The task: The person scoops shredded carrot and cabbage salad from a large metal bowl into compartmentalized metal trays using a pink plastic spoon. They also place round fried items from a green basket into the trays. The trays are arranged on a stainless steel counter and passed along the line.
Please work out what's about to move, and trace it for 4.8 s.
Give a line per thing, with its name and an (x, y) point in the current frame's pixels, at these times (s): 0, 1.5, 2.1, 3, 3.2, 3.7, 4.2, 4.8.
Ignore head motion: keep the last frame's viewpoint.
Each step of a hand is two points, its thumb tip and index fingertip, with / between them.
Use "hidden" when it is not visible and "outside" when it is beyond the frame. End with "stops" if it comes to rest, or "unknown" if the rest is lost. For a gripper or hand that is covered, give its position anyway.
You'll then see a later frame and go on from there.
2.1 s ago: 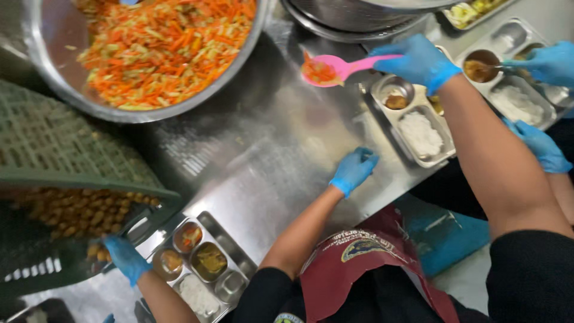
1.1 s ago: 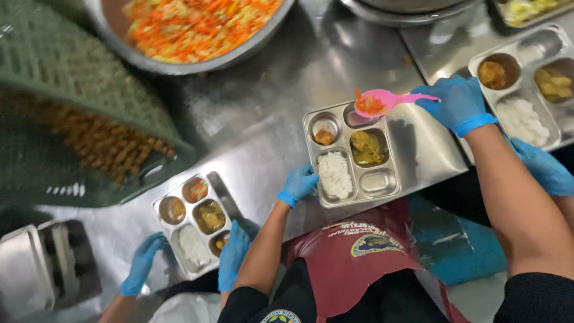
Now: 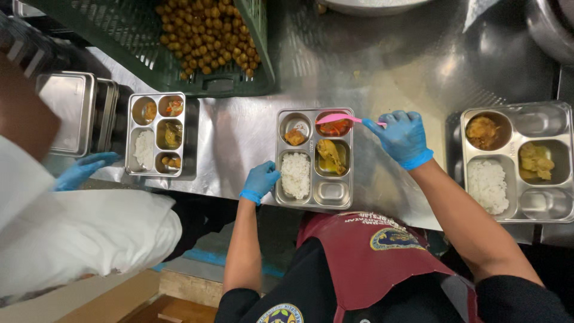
pink plastic spoon: (343, 119) (348, 117) (350, 111) (473, 87) (487, 13) outside outside (410, 7)
metal compartment tray: (314, 159) (311, 158) (287, 154) (248, 147) stops
metal compartment tray: (518, 161) (518, 161) (518, 161) (523, 147) (499, 145) (411, 97) (369, 96) (350, 110)
left hand: (278, 173)/(276, 174) (273, 170)/(272, 169) (249, 166)/(246, 165) (465, 159)/(456, 161) (456, 155)/(452, 157) (372, 118)/(370, 115) (331, 113)/(328, 110) (315, 113)/(312, 112)
right hand: (383, 126)/(365, 120) (374, 132)/(375, 121) (376, 128)/(374, 118) (498, 117)/(507, 102) (514, 46)/(527, 23) outside outside (454, 4)/outside

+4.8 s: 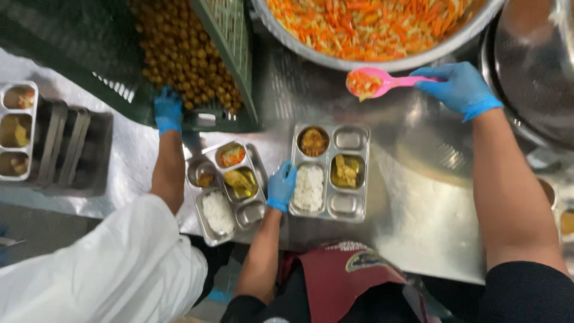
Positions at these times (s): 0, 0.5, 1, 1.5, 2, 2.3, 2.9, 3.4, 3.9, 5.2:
pink plastic spoon: (384, 83) (365, 145) (361, 161) (380, 134) (409, 46) (397, 37) (395, 39) (397, 47) (400, 50) (385, 12)
metal compartment tray: (329, 172) (330, 183) (329, 197) (320, 199) (303, 195) (297, 190) (276, 189) (272, 186) stops
metal compartment tray: (560, 215) (560, 215) (560, 215) (560, 215) (560, 215) (560, 215) (560, 215) (560, 215) (560, 215) (435, 213)
left hand: (295, 166)/(292, 164) (296, 178)/(291, 173) (296, 190)/(290, 183) (286, 197)/(281, 191) (269, 187)/(265, 181) (246, 194)/(249, 186) (266, 196)/(256, 184) (345, 218)/(349, 210) (412, 211)/(411, 202) (400, 199)/(396, 195)
right hand: (421, 87)/(421, 74) (397, 153)/(383, 148) (395, 171)/(385, 166) (404, 159)/(405, 147) (436, 74)/(439, 57) (419, 64)/(418, 54) (418, 67)/(413, 54) (414, 77)/(412, 59) (422, 84)/(418, 61) (405, 11)/(411, 3)

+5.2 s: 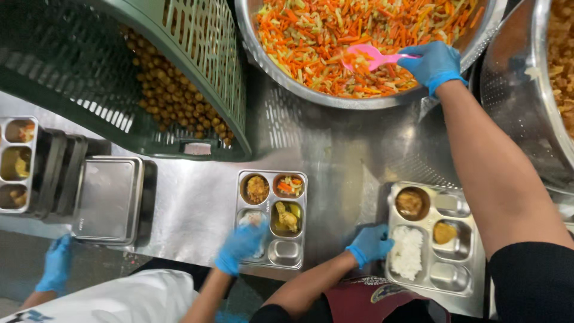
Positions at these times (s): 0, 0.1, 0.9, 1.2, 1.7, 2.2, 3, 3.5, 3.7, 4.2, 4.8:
pink plastic spoon: (375, 59) (378, 62) (396, 150) (398, 173) (393, 191) (422, 200) (372, 225) (368, 224) (367, 224) (363, 225) (377, 205)
metal compartment tray: (432, 240) (423, 239) (361, 244) (366, 249) (372, 250) (393, 257) (466, 292) (465, 291) (464, 290) (457, 290) (350, 253)
left hand: (393, 241)/(390, 235) (384, 240)/(380, 234) (323, 232)/(316, 234) (324, 233)/(317, 233) (325, 234)/(317, 234) (344, 237)/(337, 235) (420, 272)/(419, 266) (421, 273)/(418, 268) (420, 273)/(417, 268) (418, 271)/(413, 267) (317, 246)/(313, 243)
right hand: (395, 60)/(401, 51) (400, 64)/(406, 54) (432, 158)/(431, 146) (433, 182)/(431, 170) (431, 203)/(414, 197) (457, 219)/(453, 212) (402, 254)/(399, 237) (398, 253)/(397, 236) (398, 254)/(396, 238) (396, 253)/(392, 237) (407, 235)/(401, 219)

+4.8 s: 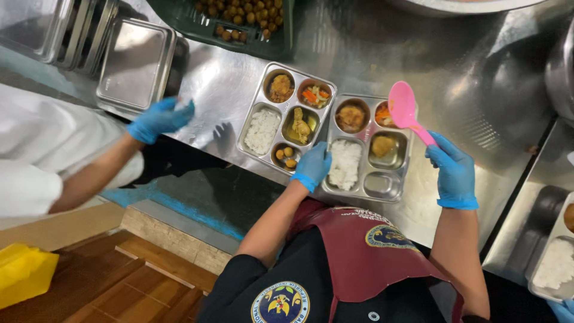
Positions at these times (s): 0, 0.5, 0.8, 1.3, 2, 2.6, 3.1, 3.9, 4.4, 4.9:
pink plastic spoon: (409, 115) (438, 100) (456, 83) (468, 50) outside outside outside stops
metal compartment tray: (368, 149) (325, 144) (309, 136) (284, 123) (266, 126) stops
left hand: (330, 152)/(327, 150) (286, 139)/(283, 135) (269, 131)/(267, 128) (246, 121)/(240, 116) (338, 152)/(334, 137) (326, 143)/(324, 131) (340, 166)/(342, 159) (246, 187)/(254, 181) (344, 165)/(346, 163) (341, 166)/(345, 165)
right hand: (431, 149)/(430, 135) (458, 140)/(457, 125) (470, 127)/(470, 111) (482, 99)/(487, 82) (498, 12)/outside (494, 17)/outside (492, 18)/outside (490, 15)/outside (491, 14)/outside (489, 22)/(498, 1)

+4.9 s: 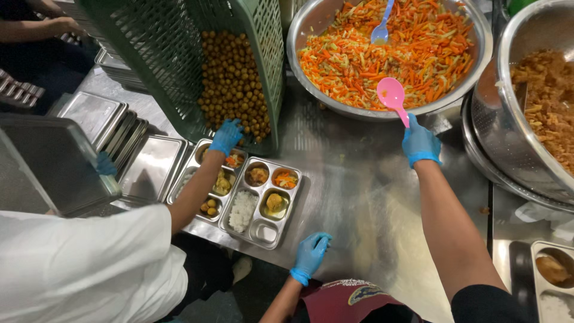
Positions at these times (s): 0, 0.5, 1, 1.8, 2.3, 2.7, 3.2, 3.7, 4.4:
pink plastic spoon: (395, 100) (396, 99) (396, 99) (396, 98) (395, 99) (395, 99) (394, 99) (420, 92) (412, 73)
left hand: (326, 240)/(329, 239) (326, 239)/(330, 238) (325, 238)/(328, 236) (325, 238)/(327, 238) (309, 225)/(312, 215) (333, 243)/(336, 242) (331, 246)/(334, 245) (324, 240)/(327, 238) (310, 214)/(313, 213)
right hand: (408, 128)/(410, 116) (407, 129)/(410, 115) (407, 129)/(410, 114) (406, 128)/(410, 112) (405, 129)/(409, 114) (406, 129)/(409, 115) (405, 130)/(409, 115) (436, 111)/(437, 110) (420, 72)/(426, 71)

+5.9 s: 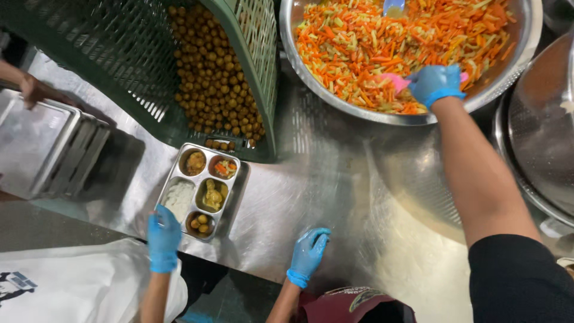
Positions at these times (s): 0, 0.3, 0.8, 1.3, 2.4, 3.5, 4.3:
pink plastic spoon: (402, 83) (413, 82) (418, 90) (418, 92) (456, 130) (446, 141) (374, 208)
metal compartment tray: (573, 289) (573, 289) (573, 289) (573, 289) (573, 289) (387, 247) (334, 228)
left hand: (325, 236)/(327, 232) (329, 243)/(331, 239) (324, 249)/(327, 245) (328, 254)/(331, 249) (393, 301)/(398, 298) (366, 271)/(359, 264) (300, 243)/(296, 238)
right hand: (405, 88)/(407, 83) (428, 87)/(431, 80) (429, 94)/(433, 88) (431, 99)/(434, 90) (471, 150)/(461, 143) (462, 146)/(461, 143) (406, 220)/(392, 208)

